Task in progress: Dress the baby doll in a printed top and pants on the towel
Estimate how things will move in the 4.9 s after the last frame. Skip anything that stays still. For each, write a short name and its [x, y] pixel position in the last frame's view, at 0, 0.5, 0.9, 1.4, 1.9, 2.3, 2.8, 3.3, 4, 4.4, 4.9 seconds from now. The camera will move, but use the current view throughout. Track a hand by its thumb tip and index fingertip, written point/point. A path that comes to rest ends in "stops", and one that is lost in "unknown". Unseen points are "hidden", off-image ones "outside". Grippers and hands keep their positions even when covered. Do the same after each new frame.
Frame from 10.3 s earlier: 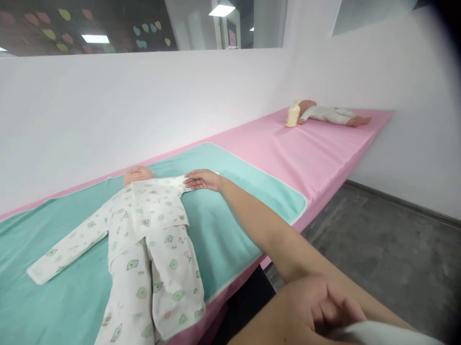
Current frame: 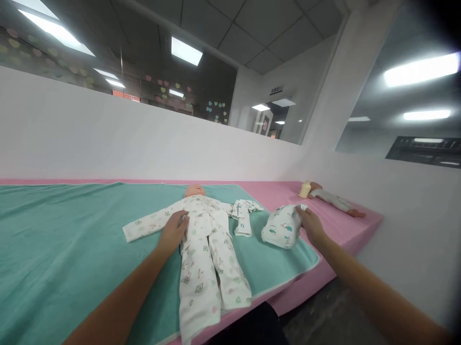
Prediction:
white baby top with teal print: [243, 215] [243, 215] [243, 215] [243, 215] [254, 205] [255, 213] stops
white baby pants with teal print: [282, 227] [262, 220] [262, 220] [262, 220] [274, 221] stops
left hand: [187, 217]/[188, 213] [193, 210]/[194, 204] [201, 199]/[206, 197] [202, 199]/[208, 197] [202, 198]/[208, 198] [201, 202]/[206, 201] [200, 201]/[206, 202] [202, 201]/[207, 206] [200, 203]/[207, 207] [201, 212]/[207, 214] [202, 217]/[209, 213]
right hand: [295, 208]/[293, 213] [213, 200]/[213, 199] [203, 197]/[203, 202] [222, 200]/[220, 204] [242, 207]/[242, 204] [201, 201]/[203, 208] [206, 205]/[211, 212] [210, 201]/[212, 209] [214, 204]/[214, 209] [214, 211]/[219, 217] [209, 221]/[215, 223]

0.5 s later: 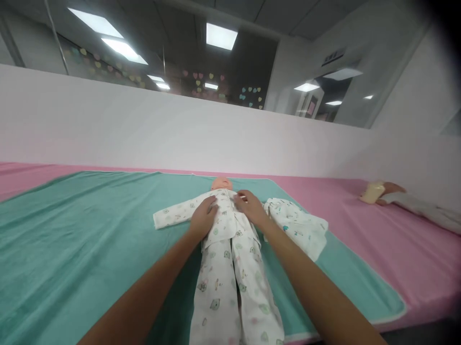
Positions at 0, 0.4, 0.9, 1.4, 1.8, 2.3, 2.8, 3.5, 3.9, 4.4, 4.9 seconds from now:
white baby top with teal print: [269, 208] [269, 208] [269, 208] [291, 206] [293, 217] stops
white baby pants with teal print: [303, 227] [303, 227] [303, 227] [322, 233] [325, 237] stops
left hand: [216, 205]/[218, 199] [226, 193]/[232, 192] [227, 194]/[234, 191] [227, 192]/[234, 193] [225, 197]/[232, 196] [225, 195]/[232, 197] [227, 196]/[232, 202] [225, 198]/[232, 203] [225, 209]/[232, 212] [226, 215]/[233, 211] [226, 216]/[234, 210]
right hand: [239, 197]/[239, 195] [229, 191]/[229, 197] [250, 196]/[247, 201] [275, 206]/[276, 203] [225, 196]/[227, 204] [231, 200]/[236, 209] [236, 197]/[237, 207] [240, 200]/[240, 206] [240, 209]/[245, 217] [233, 220]/[240, 224] [236, 221]/[243, 227]

